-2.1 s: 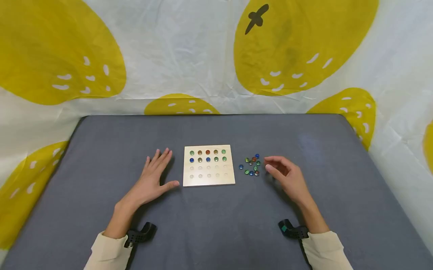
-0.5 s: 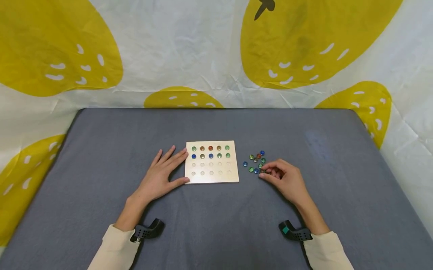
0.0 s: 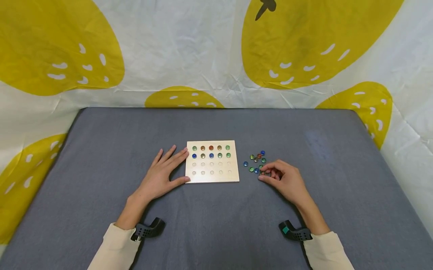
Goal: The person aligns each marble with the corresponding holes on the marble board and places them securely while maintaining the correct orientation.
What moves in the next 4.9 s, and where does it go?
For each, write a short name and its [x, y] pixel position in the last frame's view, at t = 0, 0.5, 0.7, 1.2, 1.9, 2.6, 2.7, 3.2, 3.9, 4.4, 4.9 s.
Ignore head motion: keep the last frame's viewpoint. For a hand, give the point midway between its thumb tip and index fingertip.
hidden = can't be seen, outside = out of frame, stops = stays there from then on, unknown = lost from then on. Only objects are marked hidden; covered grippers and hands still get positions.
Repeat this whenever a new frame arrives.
amber glass marble: [262, 173] [262, 173] [262, 171] [259, 167] [238, 163] [217, 165] [213, 165] [202, 164] [192, 165] [190, 174] [191, 172]
right hand: [266, 175] [266, 176] [267, 174] [264, 171] [241, 166] [219, 167] [215, 167] [204, 166] [202, 168] [195, 172] [193, 173]

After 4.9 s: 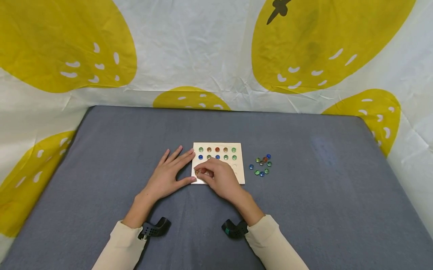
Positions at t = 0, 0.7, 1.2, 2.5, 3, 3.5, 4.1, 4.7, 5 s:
right hand: [200, 173] [204, 165] [207, 164] [272, 172] stops

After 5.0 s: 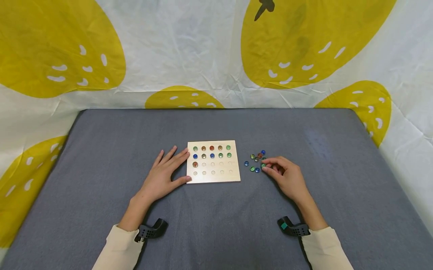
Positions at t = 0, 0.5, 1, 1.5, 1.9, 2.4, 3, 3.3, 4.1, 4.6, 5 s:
green glass marble: [263, 166] [264, 164] [252, 160] [238, 159] [228, 159] [215, 162] [207, 164] stops
right hand: [268, 167] [268, 165] [256, 161] [242, 160] [231, 160] [217, 163] [210, 165] stops

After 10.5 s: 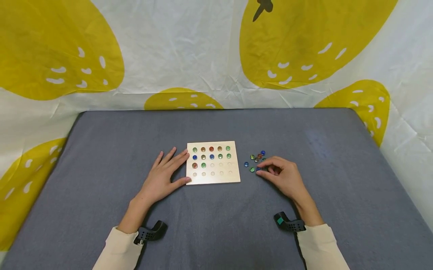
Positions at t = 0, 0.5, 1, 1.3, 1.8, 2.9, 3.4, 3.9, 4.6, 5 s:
blue glass marble: [258, 169] [256, 163] [238, 163] [229, 163] [219, 162] [215, 165] stops
right hand: [263, 171] [260, 166] [242, 166] [234, 166] [223, 164] [217, 167] stops

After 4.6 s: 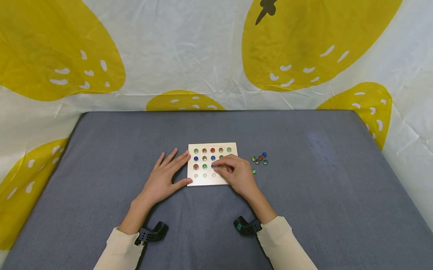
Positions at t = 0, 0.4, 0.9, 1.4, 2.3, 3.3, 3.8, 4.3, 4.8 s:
green glass marble: [254, 172] [254, 172] [254, 172] [254, 172] [254, 173] [255, 175] [254, 175] [253, 172] [238, 163]
right hand: [217, 168] [218, 167] [235, 160] [261, 162] [258, 175] [259, 177] [258, 177] [257, 173] [241, 165]

